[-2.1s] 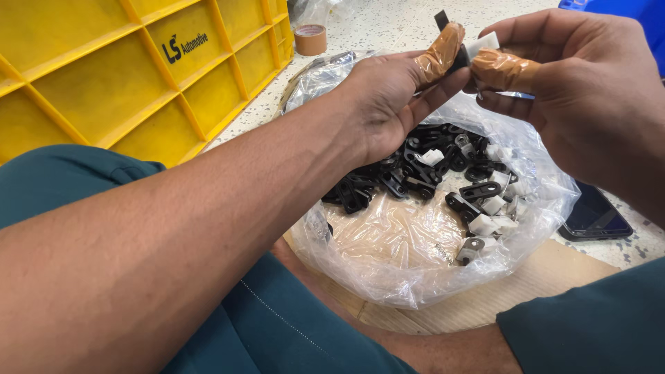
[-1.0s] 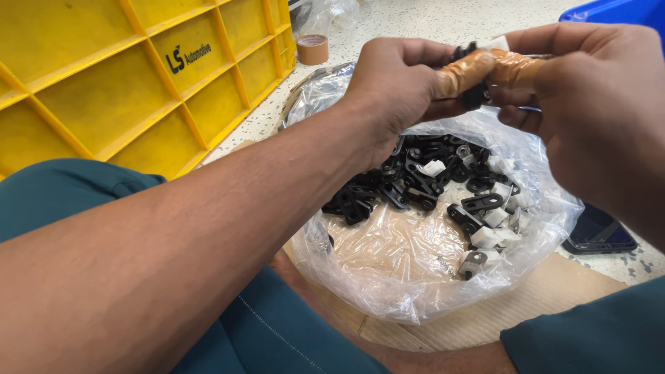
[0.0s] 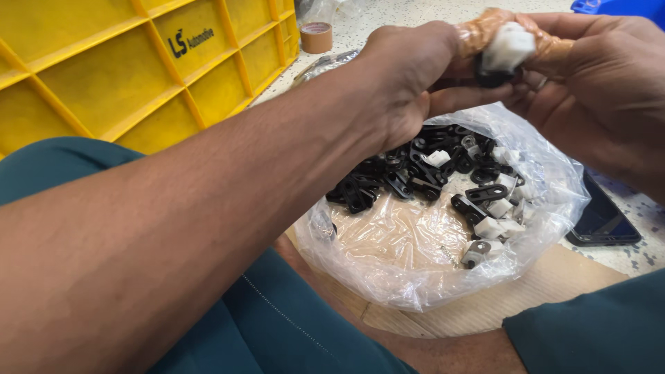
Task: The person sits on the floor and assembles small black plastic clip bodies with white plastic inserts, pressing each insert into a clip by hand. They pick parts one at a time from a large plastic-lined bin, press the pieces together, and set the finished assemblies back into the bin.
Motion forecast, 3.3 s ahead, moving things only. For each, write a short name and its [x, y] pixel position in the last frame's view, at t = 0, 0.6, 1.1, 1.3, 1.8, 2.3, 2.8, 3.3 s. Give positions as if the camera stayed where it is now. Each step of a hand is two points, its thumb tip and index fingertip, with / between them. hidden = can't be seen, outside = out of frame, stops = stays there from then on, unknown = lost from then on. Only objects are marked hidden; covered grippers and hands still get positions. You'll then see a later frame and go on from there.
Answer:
black oval plastic clip: [494, 77] [514, 89] [503, 106] [468, 69] [483, 89] [486, 102] [504, 114] [509, 109]
white insert with metal tab: [509, 48] [529, 63] [520, 82] [488, 54] [480, 62] [471, 70] [480, 77] [487, 78]
left hand: [478, 41]/[497, 52] [514, 44]/[519, 64] [512, 68]/[505, 80] [446, 16]/[458, 64] [481, 75]/[483, 83] [462, 80]/[482, 95] [481, 86]/[498, 93] [492, 77]/[504, 95]
right hand: [521, 37]/[489, 29] [542, 9]/[504, 26] [524, 30]/[485, 59] [520, 56]/[498, 67] [520, 50]/[487, 83] [501, 81]/[486, 81] [505, 86]/[485, 73] [507, 66]/[480, 70]

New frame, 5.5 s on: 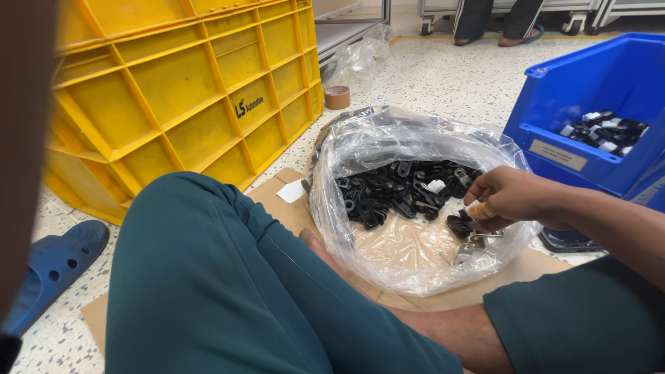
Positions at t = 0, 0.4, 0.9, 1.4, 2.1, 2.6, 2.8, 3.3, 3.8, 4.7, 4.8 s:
black oval plastic clip: hidden hidden hidden [402, 168] [448, 167] [457, 131] [465, 129] [485, 144] [478, 159] [478, 173] [482, 169]
white insert with metal tab: hidden hidden hidden [474, 204] [472, 157] [488, 141] [487, 135] [489, 160] [485, 157] [479, 153] [480, 151]
right hand: [468, 211]/[469, 210] [463, 236]/[458, 220] [456, 254]/[450, 233] [461, 187]/[458, 191] [474, 172]/[466, 144] [494, 151]/[488, 138] [496, 145]/[484, 133] [500, 144]/[482, 146] [503, 139]/[495, 127] [504, 128]/[483, 139] [499, 131]/[475, 145]

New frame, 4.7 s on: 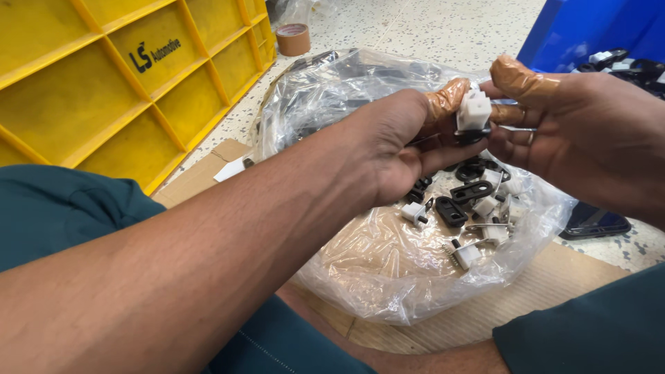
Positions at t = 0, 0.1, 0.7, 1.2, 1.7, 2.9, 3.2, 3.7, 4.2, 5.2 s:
black oval plastic clip: [471, 135] [476, 130] [501, 131] [508, 157] [464, 91] [478, 97] [469, 98] [498, 96] [494, 111] [576, 31]
white insert with metal tab: [474, 109] [475, 107] [512, 107] [519, 133] [469, 71] [442, 78] [464, 86] [467, 69] [467, 83] [573, 6]
left hand: [466, 86]/[480, 110] [467, 85]/[481, 104] [498, 88]/[502, 106] [504, 114]/[504, 127] [411, 53]/[451, 99] [463, 97]/[452, 88] [455, 92]/[465, 91] [464, 91]/[475, 84] [465, 103]/[477, 102] [456, 94]/[445, 101]
right hand: [508, 73]/[478, 90] [503, 78]/[468, 98] [512, 66]/[473, 73] [500, 81]/[462, 86] [514, 74]/[490, 88] [498, 71]/[472, 88] [506, 57]/[476, 84] [514, 68]/[489, 68] [500, 75]/[476, 85] [554, 52]/[530, 53]

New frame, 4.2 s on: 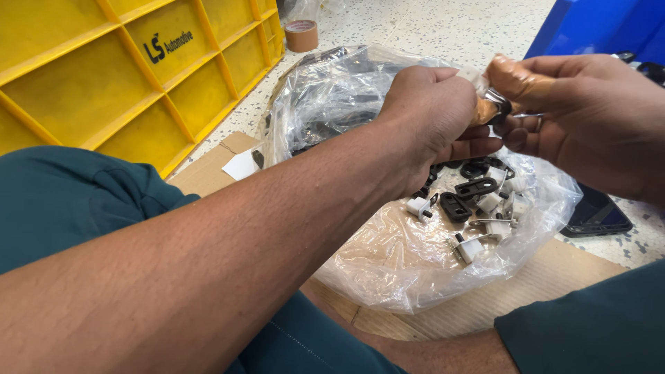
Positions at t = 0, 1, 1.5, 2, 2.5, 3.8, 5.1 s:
black oval plastic clip: [500, 110] [583, 33] hidden hidden hidden hidden hidden
white insert with metal tab: [474, 81] [581, 8] hidden hidden hidden hidden hidden
black oval plastic clip: [454, 207] [454, 207] [454, 207] [454, 207] [454, 207] [447, 107] [478, 104]
white insert with metal tab: [469, 249] [469, 249] [469, 249] [469, 242] [543, 109] [471, 96] [495, 60]
left hand: [471, 101]/[483, 101] [462, 92]/[452, 99] [406, 160]/[408, 160] [406, 163]/[404, 163] [427, 180]/[439, 166] [461, 85]/[462, 89] [460, 85]/[461, 82]
right hand: [507, 74]/[482, 84] [560, 53]/[536, 54] [454, 215]/[459, 190] [450, 236]/[444, 207] [532, 78]/[495, 102] [482, 110]/[474, 82] [507, 80]/[495, 55]

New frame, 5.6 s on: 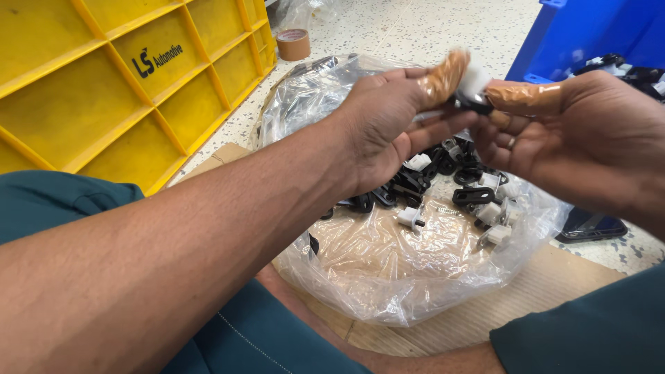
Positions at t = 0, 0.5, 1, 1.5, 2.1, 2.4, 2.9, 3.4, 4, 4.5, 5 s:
black oval plastic clip: [473, 103] [489, 116] [501, 122] [502, 134] [478, 123] [467, 118] [496, 123] [498, 118] hidden hidden hidden
white insert with metal tab: [473, 83] [489, 91] [514, 99] [513, 109] [447, 94] [437, 94] [469, 87] [475, 90] hidden hidden hidden
white insert with metal tab: [409, 217] [409, 217] [409, 217] [409, 217] [409, 217] [409, 217] [409, 217] [409, 217] [409, 217] [429, 223] [439, 152]
left hand: [446, 92]/[454, 81] [471, 84]/[486, 94] [496, 78]/[502, 94] [500, 99]/[501, 114] [464, 112]/[452, 108] [459, 107]/[469, 102] [475, 103]/[485, 99] [485, 113]/[488, 118] [381, 130]/[383, 125] [358, 183]/[358, 168] [379, 83]/[375, 88]
right hand: [505, 90]/[471, 90] [504, 71]/[468, 78] [513, 51]/[474, 67] [510, 75]/[470, 71] [495, 95]/[464, 104] [484, 80]/[454, 108] [494, 82]/[481, 84] [498, 80]/[469, 86] [483, 122]/[468, 108] [414, 239]/[413, 223] [462, 164]/[441, 156]

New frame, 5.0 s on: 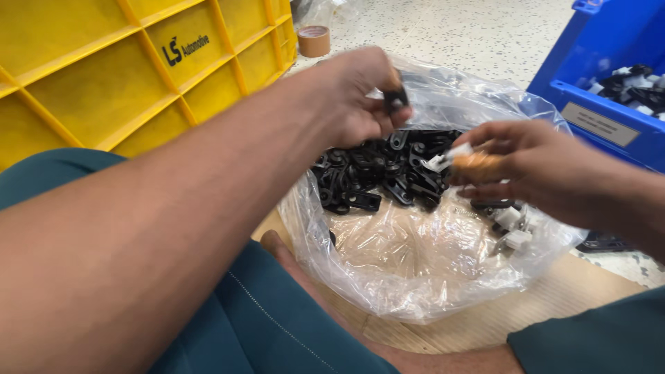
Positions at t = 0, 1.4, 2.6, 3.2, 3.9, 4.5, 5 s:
black oval plastic clip: [396, 100] [504, 73] [485, 117] [505, 109] [519, 126] [495, 109] [496, 107]
white insert with metal tab: [458, 155] [505, 111] [492, 100] [516, 84] [533, 103] [506, 86] [497, 99]
left hand: [400, 82]/[396, 87] [484, 90]/[493, 62] [473, 90]/[482, 96] [493, 71]/[499, 86] [519, 81]/[526, 99] [504, 81]/[501, 100] [487, 99]/[492, 110]
right hand: [480, 168]/[458, 159] [519, 87]/[490, 95] [527, 84]/[500, 86] [536, 75]/[505, 70] [547, 50]/[511, 66] [519, 69]/[489, 90] [524, 77]/[496, 91]

